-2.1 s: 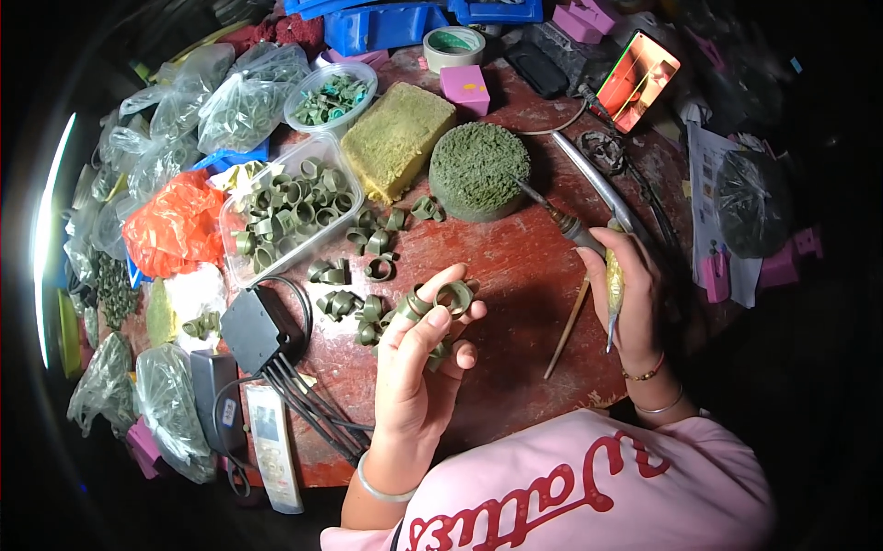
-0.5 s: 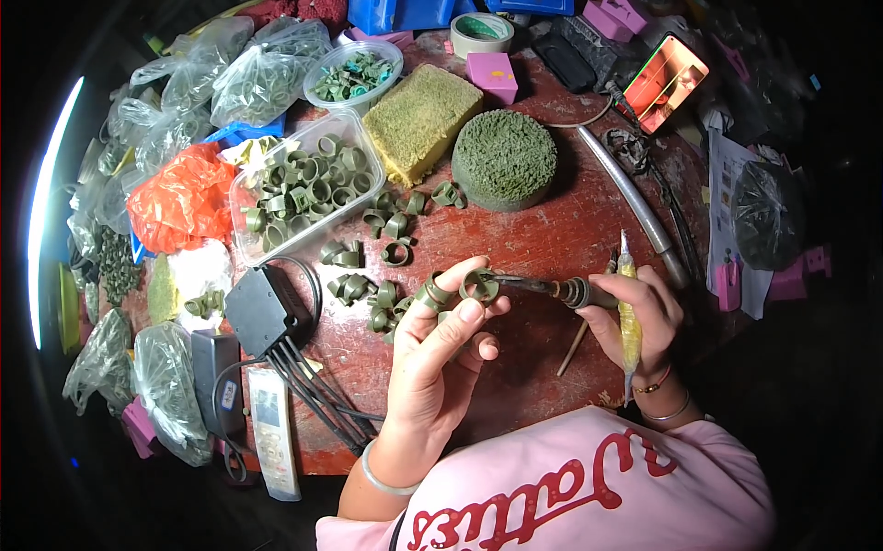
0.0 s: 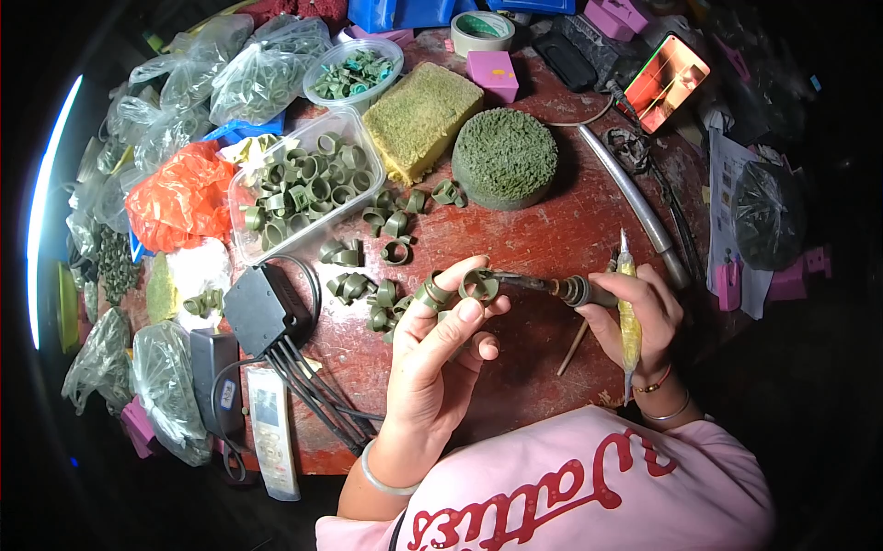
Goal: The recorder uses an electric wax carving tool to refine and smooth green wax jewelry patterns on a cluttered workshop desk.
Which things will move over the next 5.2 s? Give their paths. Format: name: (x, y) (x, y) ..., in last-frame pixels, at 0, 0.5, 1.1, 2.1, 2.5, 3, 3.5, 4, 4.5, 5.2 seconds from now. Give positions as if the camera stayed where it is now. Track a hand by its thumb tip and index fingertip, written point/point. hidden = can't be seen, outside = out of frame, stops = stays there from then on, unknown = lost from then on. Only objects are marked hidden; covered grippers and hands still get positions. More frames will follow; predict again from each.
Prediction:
green wax signet ring: (480, 287) (482, 286) (483, 286) (500, 293) (495, 301) (505, 313) (503, 315) (509, 320) (498, 300) (499, 304)
electric wax heating iron: (573, 291) (575, 289) (578, 289) (670, 195) stops
yellow-wrapped carving tool: (629, 315) (629, 316) (633, 313) (687, 242) (650, 266) (620, 273) (616, 272) (606, 267) (627, 254) (623, 286)
bunch of green wax rings: (435, 292) (436, 292) (437, 292) (448, 292) (448, 296) (459, 299) (457, 299) (462, 300) (441, 290) (434, 293)
right hand: (580, 304)/(603, 274) (580, 304)/(604, 274) (581, 303)/(606, 273) (678, 212)/(684, 198) (670, 266)/(619, 240) (586, 296)/(578, 286) (593, 302)/(569, 286) (593, 280)/(563, 285) (610, 270)/(579, 260) (582, 308)/(571, 289)

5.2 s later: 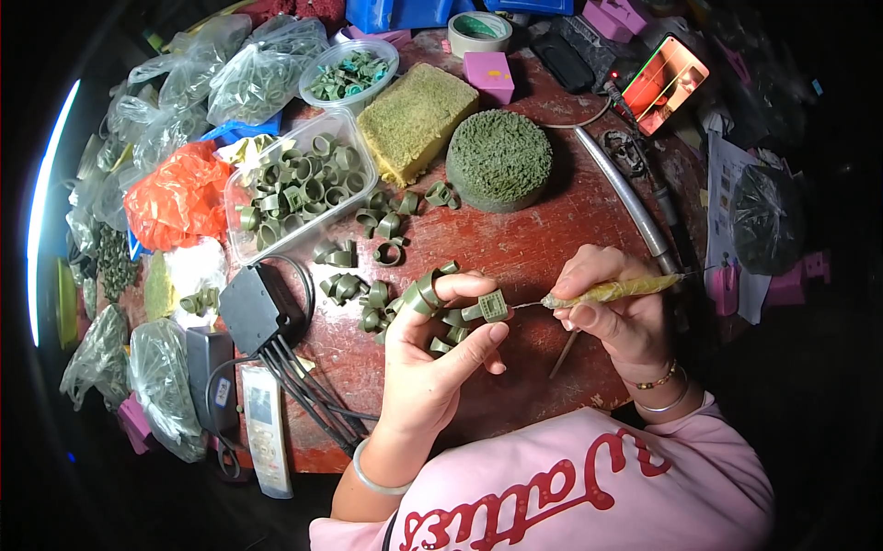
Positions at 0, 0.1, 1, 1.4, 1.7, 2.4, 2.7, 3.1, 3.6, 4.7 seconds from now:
green wax signet ring: (488, 307) (490, 308) (491, 309) (485, 307) (472, 308) (461, 301) (464, 303) (470, 307) (472, 319) (472, 318)
electric wax heating iron: (664, 197) (664, 197) (664, 197) (664, 197) (664, 197) (664, 197) (664, 197) (664, 196) (670, 218) hidden
yellow-wrapped carving tool: (614, 291) (613, 293) (614, 288) (613, 285) (617, 282) (611, 282) (610, 282) (686, 260) (687, 287) hidden
left hand: (502, 333)/(479, 283) (502, 335)/(479, 285) (504, 335)/(482, 288) (498, 332)/(480, 285) (449, 323)/(477, 285) (418, 299)/(471, 271) (418, 299)/(474, 276) (425, 309)/(470, 279) (430, 329)/(466, 287) (438, 328)/(466, 284)
right hand: (572, 312)/(561, 293) (569, 314)/(559, 295) (581, 311)/(565, 292) (580, 307)/(565, 289) (582, 304)/(568, 285) (585, 299)/(565, 284) (579, 300)/(563, 284) (664, 213)/(669, 196) (656, 243)/(674, 223) unknown

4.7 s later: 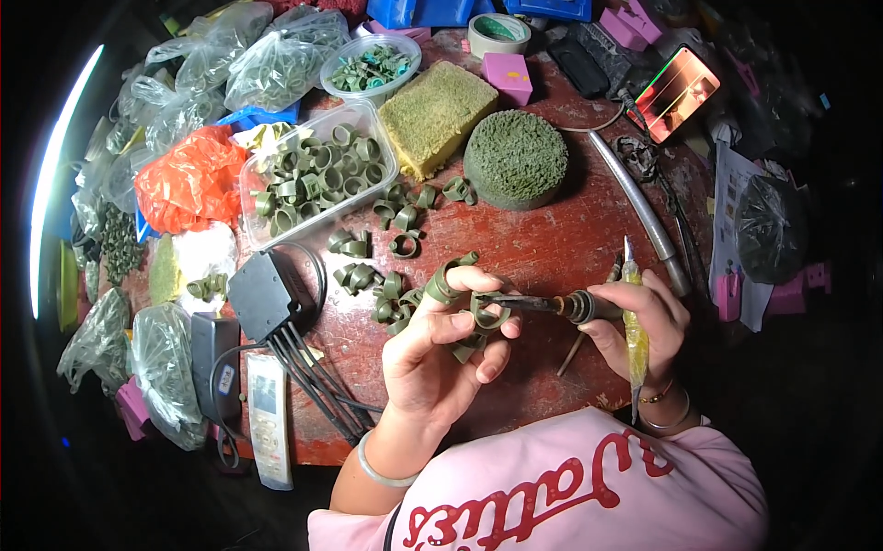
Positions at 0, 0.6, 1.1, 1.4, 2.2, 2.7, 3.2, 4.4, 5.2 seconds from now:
electric wax heating iron: hidden (578, 305) (584, 304) (579, 305) (582, 305) (602, 300) (606, 228) (627, 247) (585, 302)
yellow-wrapped carving tool: hidden (636, 328) (639, 326) (636, 326) (637, 327) (650, 324) (643, 290) (671, 306) (642, 322)
left hand: (456, 319)/(484, 277) (457, 320)/(485, 278) (457, 315)/(484, 276) (457, 314)/(485, 275) (458, 315)/(485, 276) (460, 318)/(483, 274) (484, 329)/(490, 270) (485, 321)/(491, 265) (480, 321)/(486, 264)

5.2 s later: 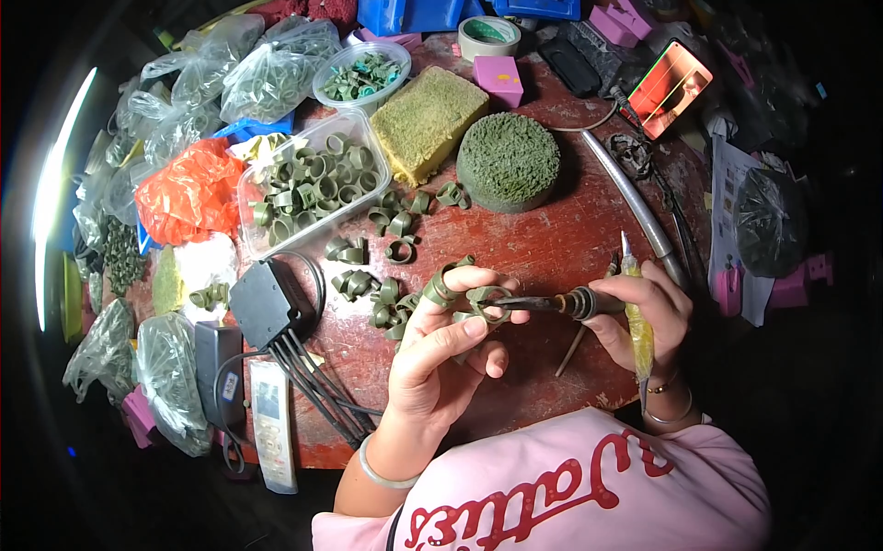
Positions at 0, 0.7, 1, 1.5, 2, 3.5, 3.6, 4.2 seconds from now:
electric wax heating iron: (578, 303) (578, 302) (579, 303) (581, 302) (581, 302) (604, 286) (604, 286) (599, 293)
left hand: (474, 325)/(479, 268) (477, 327)/(479, 267) (476, 326)/(480, 271) (478, 331)/(480, 270) (478, 327)/(481, 271) (499, 337)/(486, 284) (500, 337)/(486, 283) (471, 325)/(487, 269)
right hand: (582, 316)/(603, 282) (581, 313)/(604, 282) (583, 315)/(603, 283) (583, 315)/(605, 283) (583, 315)/(605, 283) (604, 300)/(622, 273) (604, 300)/(622, 273) (597, 311)/(618, 277)

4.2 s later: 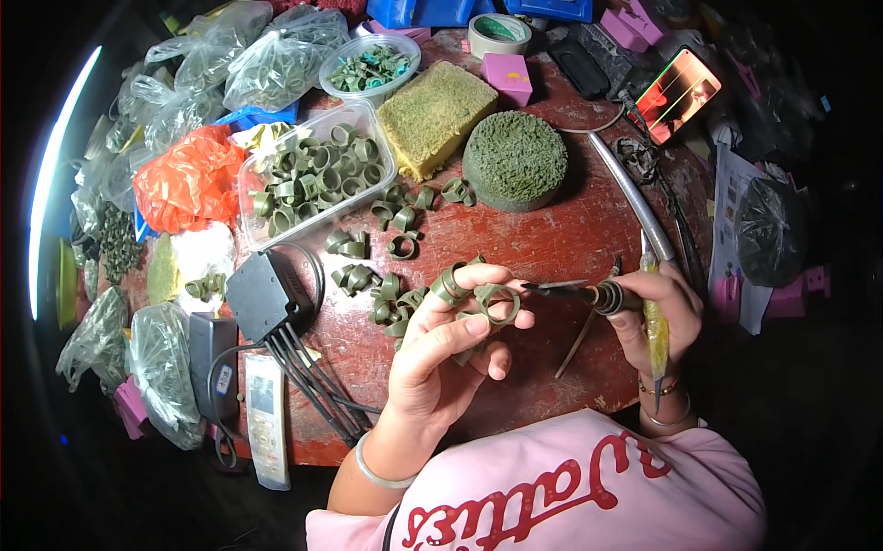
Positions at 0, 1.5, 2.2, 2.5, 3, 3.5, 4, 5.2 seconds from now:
green wax signet ring: (498, 304) (499, 305) (493, 317) (508, 308) (509, 307) (516, 312) (518, 316) (508, 304)
electric wax heating iron: (604, 296) (596, 297) (677, 193) (671, 202) (680, 213) stops
yellow-wrapped carving tool: (654, 321) (650, 323) (697, 254) (687, 252) (642, 336) (601, 357) (602, 355) (625, 333)
left hand: (476, 324)/(493, 267) (479, 324)/(492, 271) (477, 337)/(486, 279) (500, 330)/(500, 275) (508, 332)/(508, 275) (500, 337)/(508, 281) (509, 339)/(509, 284) (497, 322)/(505, 272)
right hand: (602, 314)/(623, 281) (595, 312)/(618, 282) (681, 216)/(691, 205) (684, 223)/(690, 208) (649, 349)/(616, 260) (550, 372)/(561, 329) (547, 363)/(560, 321) (591, 330)/(593, 285)

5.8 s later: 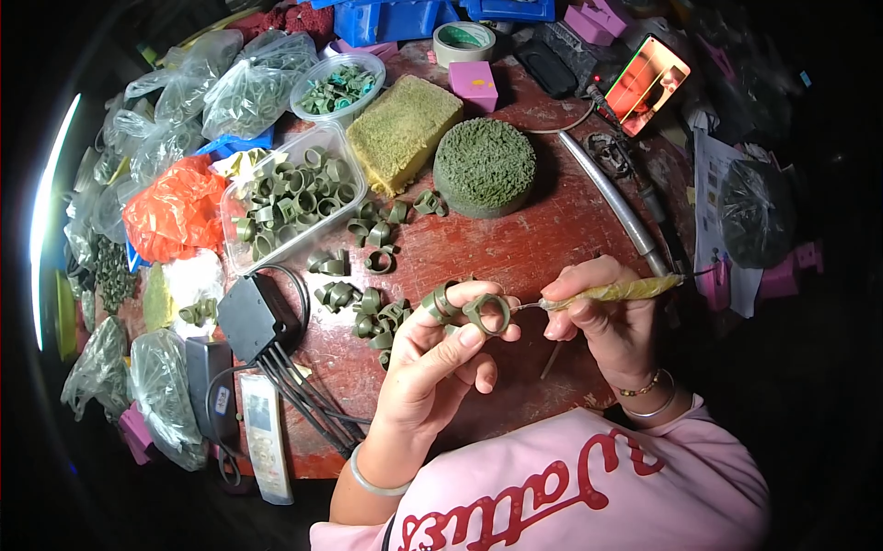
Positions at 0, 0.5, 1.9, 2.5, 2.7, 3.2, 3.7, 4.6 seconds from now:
yellow-wrapped carving tool: (614, 292) (598, 297) (556, 325) (565, 337) (562, 340) (584, 339) (584, 353) (584, 357)
left hand: (471, 331)/(488, 286) (479, 329)/(474, 283) (500, 347)/(483, 294) (479, 323)/(490, 286) (476, 320)/(489, 284) (487, 339)/(492, 287) stops
right hand: (575, 311)/(555, 287) (547, 294)/(539, 277) (510, 337)/(509, 313) (517, 340)/(520, 320) (513, 339)/(518, 323) (530, 374)/(532, 319) (535, 372)/(541, 324) (535, 372)/(537, 329)

